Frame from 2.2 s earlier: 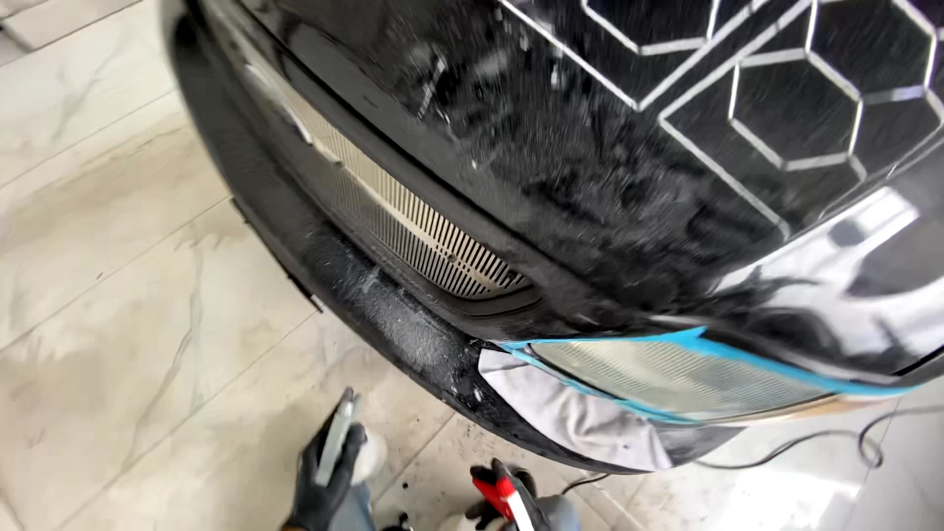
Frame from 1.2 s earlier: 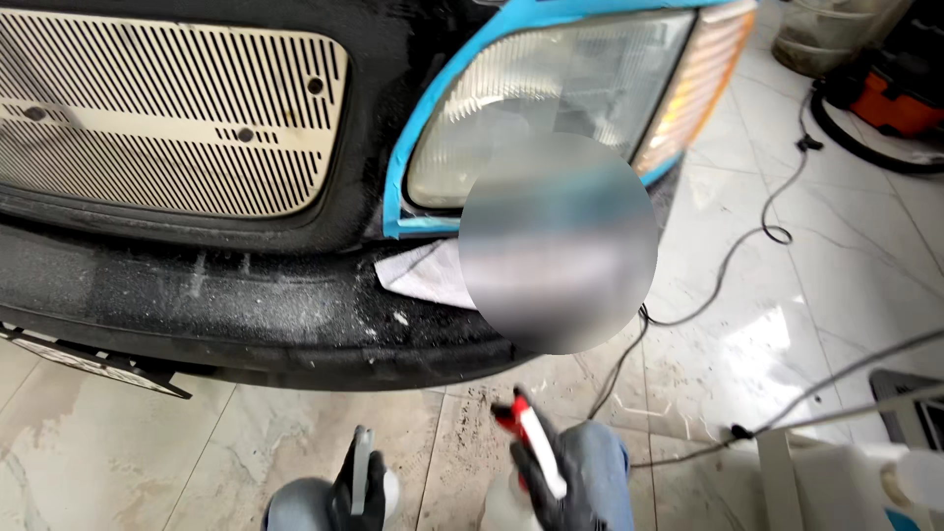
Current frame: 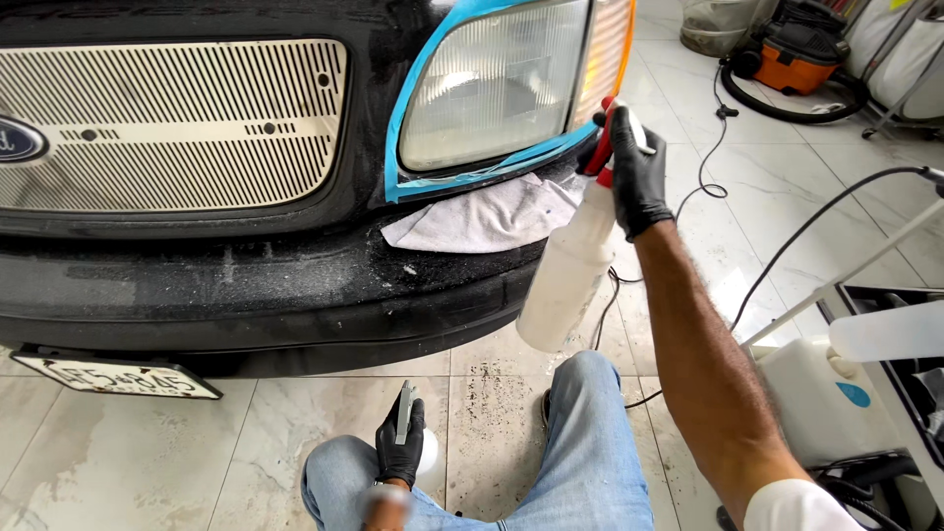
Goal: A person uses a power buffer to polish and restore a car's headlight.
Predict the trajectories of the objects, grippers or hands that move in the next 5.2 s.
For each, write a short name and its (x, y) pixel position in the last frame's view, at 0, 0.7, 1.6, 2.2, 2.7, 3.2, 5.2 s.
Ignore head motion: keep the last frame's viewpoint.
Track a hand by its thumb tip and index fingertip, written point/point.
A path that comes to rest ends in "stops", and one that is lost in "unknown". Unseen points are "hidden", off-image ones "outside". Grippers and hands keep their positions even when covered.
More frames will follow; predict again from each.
spray bottle with red trigger: (572, 258) (588, 264) (814, 502) outside outside outside hidden
spray bottle with grey trigger: (420, 444) (423, 450) (691, 371) (862, 504) (879, 524) (858, 510) (858, 510)
black power buffer: hidden outside outside outside outside outside (894, 279)
left hand: (419, 403)/(413, 390) (428, 407)/(418, 389) (772, 344)/(764, 310) outside outside (849, 480)/(866, 439) (439, 403)/(432, 373)
right hand: (619, 111)/(618, 117) (663, 158)/(638, 139) (867, 489)/(905, 475) outside outside outside (865, 233)/(884, 229)

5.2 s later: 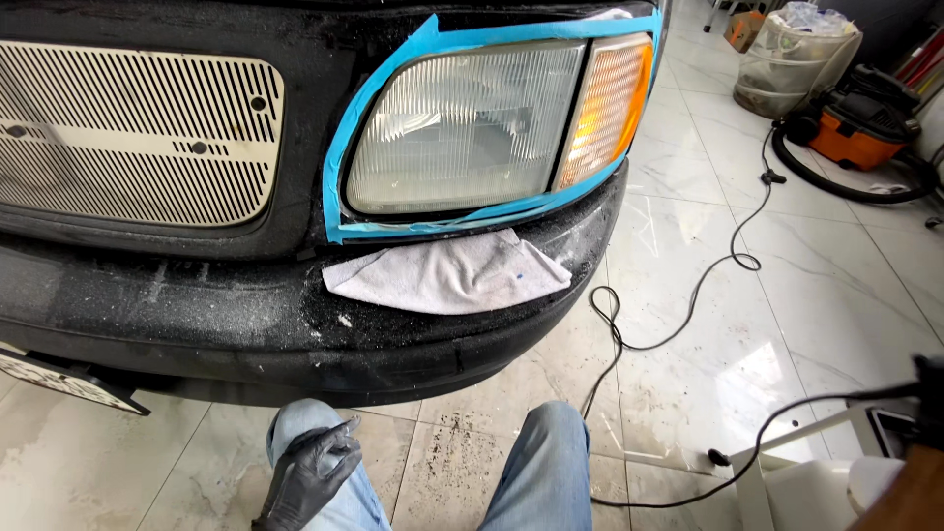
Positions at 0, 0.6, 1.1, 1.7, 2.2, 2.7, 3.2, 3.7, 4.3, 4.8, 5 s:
black power buffer: (931, 401) (823, 358) (606, 294) (328, 387) (356, 354) (340, 260) (410, 273) (545, 264) (558, 203) stops
left hand: (356, 457)/(355, 421) (353, 460)/(354, 427) (528, 424)/(462, 300) (300, 227)/(199, 176) (235, 134)/(171, 163) (202, 36)/(55, 41) (336, 107)/(243, 136) (562, 135)/(510, 131) (570, 84)/(560, 83) stops
right hand: (896, 342)/(921, 342) (621, 415)/(640, 382) (552, 393)/(580, 373) (508, 478)/(494, 400) (529, 444)/(506, 367) (498, 367)/(483, 266) (487, 375)/(501, 274) (482, 387)/(544, 315) (505, 332)/(555, 274) (517, 323)/(558, 275) (517, 338)/(533, 338)

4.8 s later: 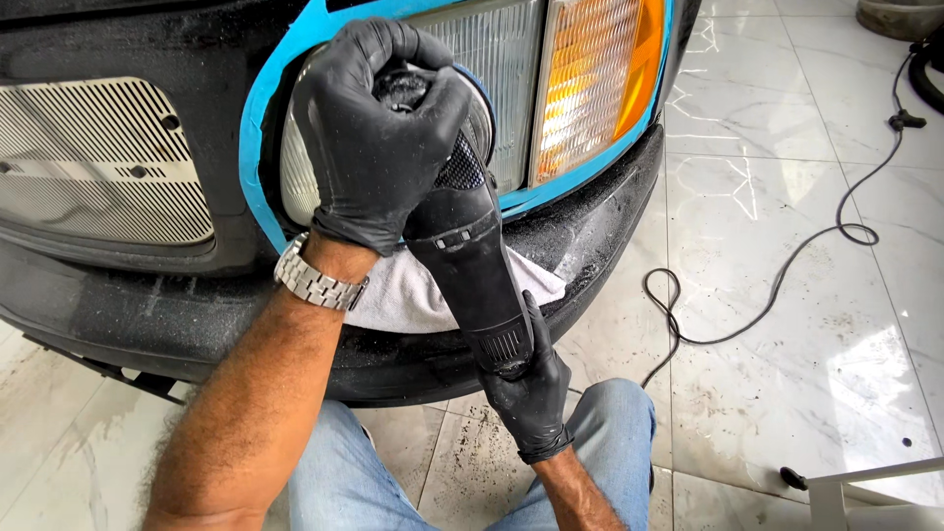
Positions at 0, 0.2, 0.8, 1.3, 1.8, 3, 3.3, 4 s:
black power buffer: (456, 236) (461, 239) (435, 241) (461, 245) (475, 226) (538, 188) (520, 199) (527, 190)
left hand: (442, 72)/(437, 65) (448, 77)/(445, 71) (410, 69)/(400, 81) (459, 72)/(433, 93) (471, 39)/(459, 56) outside outside/(521, 22) outside
right hand: (482, 355)/(533, 297) (480, 373)/(506, 369) (498, 374)/(493, 361) (526, 384)/(510, 383) (529, 379)/(519, 363) (580, 352)/(554, 373) (568, 357)/(545, 375) (561, 346)/(552, 377)

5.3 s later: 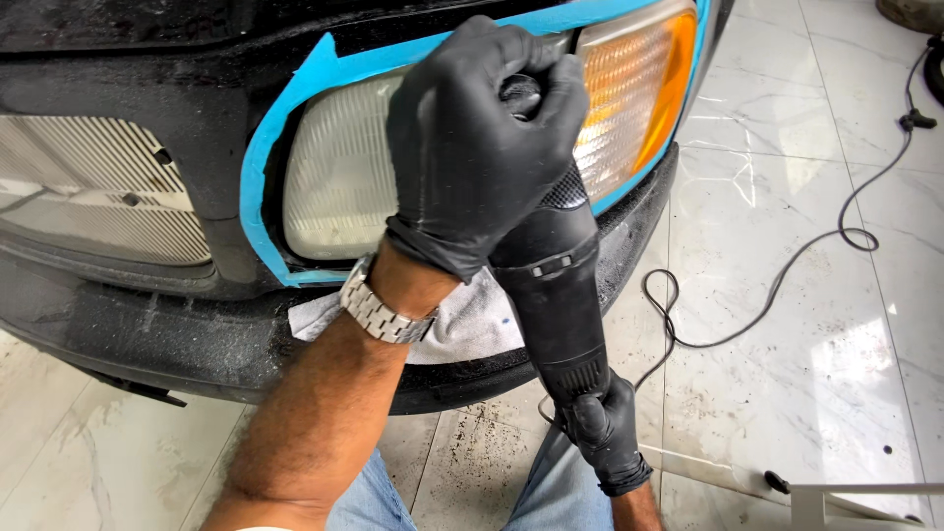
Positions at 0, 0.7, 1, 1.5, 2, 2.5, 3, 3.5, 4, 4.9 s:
black power buffer: (546, 263) (566, 265) (484, 304) (392, 305) (385, 303) (390, 318) (385, 317) (417, 302) (410, 328) (451, 319)
left hand: (556, 69)/(553, 80) (563, 68)/(552, 102) (445, 145)/(448, 148) (307, 147)/(315, 170) (303, 130)/(314, 152) (296, 187)/(309, 204) (276, 193)/(300, 201) (300, 150)/(316, 167) (305, 225)/(315, 245) (352, 244)/(362, 253)
right hand: (578, 394)/(574, 406) (591, 397)/(584, 411) (544, 411)/(551, 409) (475, 423)/(492, 378) (465, 429)/(486, 367) (475, 430)/(499, 369) (474, 432)/(494, 376) (506, 420)/(525, 396) (497, 427)/(516, 368) (538, 410)/(559, 358)

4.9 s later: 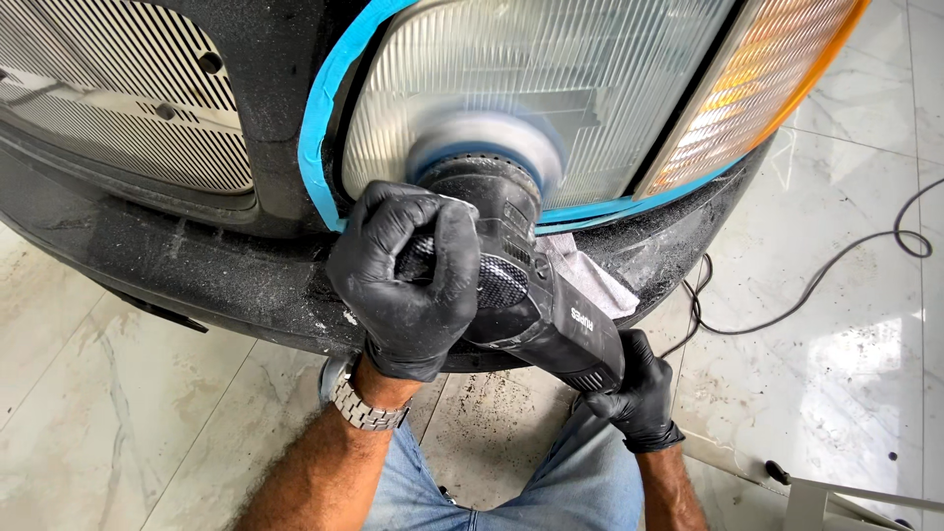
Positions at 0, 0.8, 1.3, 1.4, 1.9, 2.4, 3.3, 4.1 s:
black power buffer: (519, 292) (526, 291) (531, 289) (530, 293) (532, 277) (465, 304) (480, 283) (472, 280)
left hand: (453, 205)/(459, 215) (455, 200)/(462, 210) (454, 198)/(460, 208) (448, 187)/(457, 192) (394, 124)/(418, 126) (304, 199)/(338, 213) (314, 209)/(345, 218) (303, 214)/(339, 223)
right hand: (587, 393)/(609, 339) (593, 392)/(617, 336) (599, 384)/(619, 343) (605, 382)/(627, 338) (608, 397)/(624, 373) (575, 409)/(600, 354) (621, 396)/(657, 356) (605, 400)/(647, 361)

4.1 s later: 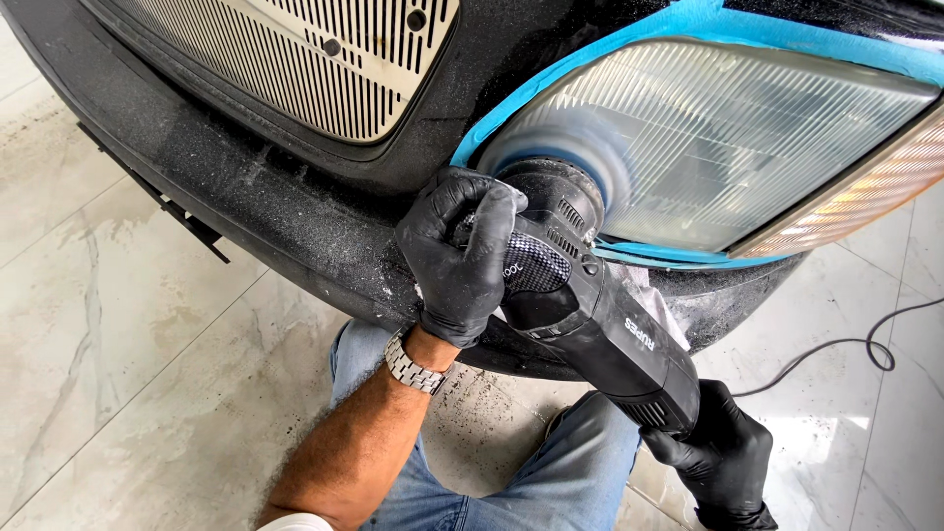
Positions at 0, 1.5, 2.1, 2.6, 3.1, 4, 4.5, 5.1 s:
black power buffer: (572, 288) (561, 294) (563, 291) (619, 319) (668, 332) (702, 324) (711, 326) (711, 322)
left hand: (499, 189)/(516, 205) (489, 191)/(506, 207) (492, 209)/(508, 222) (607, 265)/(605, 267) (710, 299)/(698, 299) (769, 317)/(747, 316) (795, 319)/(774, 317) (794, 312)/(773, 307)
right hand: (642, 428)/(685, 403) (644, 446)/(687, 417) (644, 416)/(694, 378) (671, 427)/(709, 391) (704, 425)/(730, 388) (739, 394)/(748, 351) (741, 394)/(749, 355) (747, 397)/(749, 354)

